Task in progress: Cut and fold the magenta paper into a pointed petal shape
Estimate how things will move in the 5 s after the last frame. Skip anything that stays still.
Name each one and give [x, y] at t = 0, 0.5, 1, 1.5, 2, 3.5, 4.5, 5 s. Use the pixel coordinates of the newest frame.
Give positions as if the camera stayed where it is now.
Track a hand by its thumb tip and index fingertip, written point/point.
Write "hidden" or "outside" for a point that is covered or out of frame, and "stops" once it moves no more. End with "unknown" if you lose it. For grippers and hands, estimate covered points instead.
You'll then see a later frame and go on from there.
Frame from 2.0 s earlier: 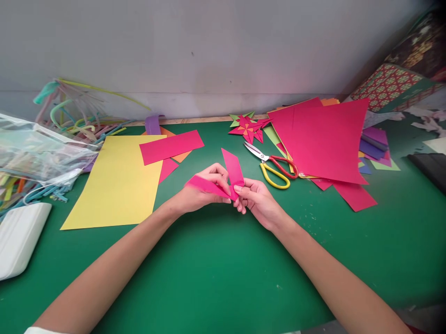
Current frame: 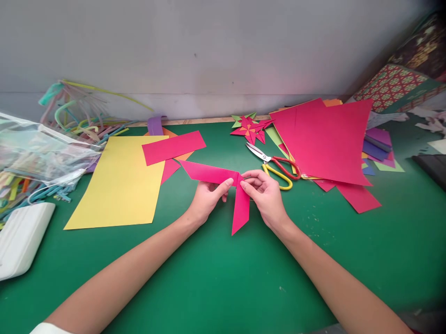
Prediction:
folded magenta paper: [231, 177] [230, 179] [233, 182] [234, 184] [235, 182] [235, 165] [233, 181] [238, 166]
left hand: [233, 179]/[228, 186] [231, 179]/[227, 167] [237, 182]/[228, 182] [237, 202]/[237, 198] [239, 203]/[240, 198] [239, 183]/[233, 182] [237, 209]/[240, 207] [242, 192]/[239, 183]
right hand: [241, 182]/[243, 177] [238, 187]/[234, 179] [243, 179]/[241, 185] [239, 187]/[239, 191] [238, 188]/[237, 193] [236, 185]/[235, 189] [235, 191]/[234, 197] [239, 185]/[236, 188]

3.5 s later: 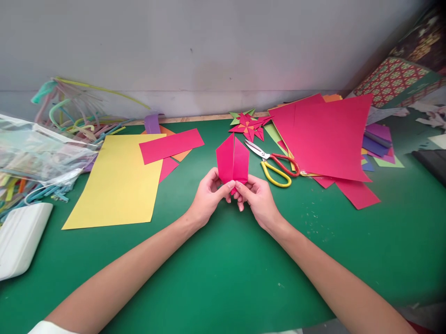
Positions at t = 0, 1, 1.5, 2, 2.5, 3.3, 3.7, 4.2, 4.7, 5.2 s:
folded magenta paper: [233, 162] [231, 178] [236, 164] [235, 164] [234, 165] [233, 167] [231, 167] [230, 166] [227, 165] [225, 165]
left hand: [237, 181]/[231, 179] [235, 206]/[238, 204] [240, 190]/[237, 181] [237, 182]/[230, 180] [236, 182]/[229, 182] [239, 183]/[234, 185] [235, 180]/[232, 184] [233, 179]/[232, 183] [231, 177]/[229, 183] [229, 177]/[226, 183]
right hand: [233, 182]/[233, 187] [233, 188]/[232, 194] [237, 182]/[234, 185] [235, 182]/[235, 187] [232, 183]/[233, 187] [235, 186]/[232, 188] [234, 186]/[230, 187] [232, 186]/[229, 191] [230, 188]/[226, 190] [223, 195]/[227, 198]

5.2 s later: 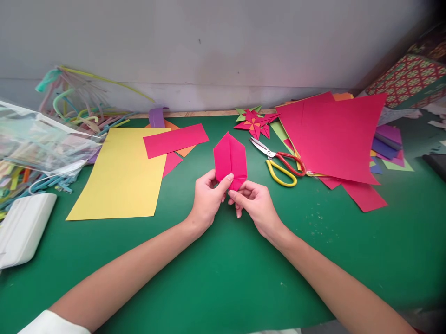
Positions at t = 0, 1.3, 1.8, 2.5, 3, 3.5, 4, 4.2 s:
folded magenta paper: [231, 161] [227, 164] [227, 164] [225, 164] [224, 164] stops
left hand: [234, 174]/[231, 180] [241, 181]/[232, 194] [243, 181]/[237, 192] [242, 179]/[233, 191] [236, 177]/[231, 190] [237, 176]/[228, 186] stops
right hand: [228, 192]/[232, 196] [246, 178]/[247, 186] [248, 177]/[249, 186] [246, 178]/[246, 186] [239, 183]/[243, 189] stops

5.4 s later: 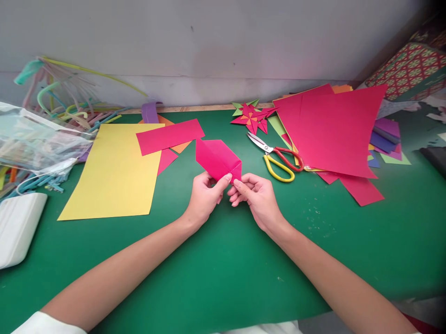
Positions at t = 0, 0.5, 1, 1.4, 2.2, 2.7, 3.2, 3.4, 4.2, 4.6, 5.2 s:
folded magenta paper: [219, 161] [219, 161] [222, 162] [226, 160] [228, 163] [227, 167] [226, 167] [225, 167] [225, 167] [225, 167] [221, 170]
left hand: [233, 175]/[224, 184] [234, 175]/[225, 185] [238, 177]/[229, 189] [239, 177]/[232, 188] [241, 180]/[231, 190] [231, 168]/[226, 174] [231, 168]/[229, 168] [230, 167]/[228, 168] [220, 157]/[222, 156] [211, 149]/[210, 156] [210, 148]/[207, 154]
right hand: [235, 180]/[233, 186] [234, 180]/[233, 187] [237, 179]/[240, 189] [236, 180]/[237, 182] [240, 178]/[239, 179] [236, 180]/[236, 181] [236, 180]/[236, 180] [236, 180]/[236, 179] [236, 181]/[236, 178] [235, 181]/[236, 180] [230, 184]/[230, 185]

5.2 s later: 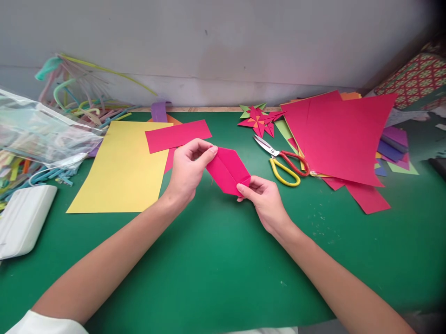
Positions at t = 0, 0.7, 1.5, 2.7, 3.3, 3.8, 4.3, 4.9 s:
folded magenta paper: [229, 171] [244, 159] [248, 158] [249, 158] [252, 158] stops
left hand: [220, 149]/[216, 154] [253, 181]/[252, 184] [249, 176]/[243, 183] [246, 179]/[241, 183] [251, 185]/[245, 194] [251, 185]/[244, 194] [247, 179]/[242, 187] [249, 182]/[243, 189]
right hand: [237, 185]/[237, 186] [248, 177]/[246, 178] [254, 171]/[245, 180] [245, 181]/[241, 178] [247, 178]/[245, 178] stops

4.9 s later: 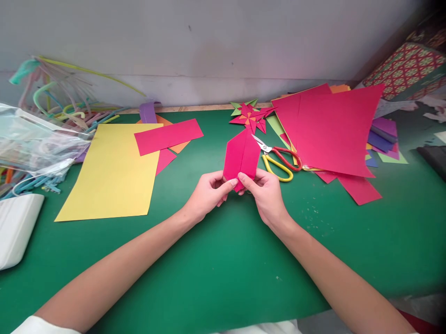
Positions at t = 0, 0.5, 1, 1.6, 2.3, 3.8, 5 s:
folded magenta paper: [242, 159] [243, 162] [243, 162] [231, 172] [227, 177] [234, 165] [220, 187]
left hand: [240, 179]/[236, 187] [238, 177]/[228, 186] [235, 175]/[225, 190] [233, 171]/[231, 178] [228, 166]/[228, 167] [219, 161]/[212, 168] [227, 173]/[231, 163]
right hand: [238, 174]/[236, 175] [238, 175]/[237, 177] [236, 177]/[237, 176] [228, 187]/[226, 184] [226, 191]/[225, 190] [251, 165]/[256, 164] [236, 180]/[235, 174]

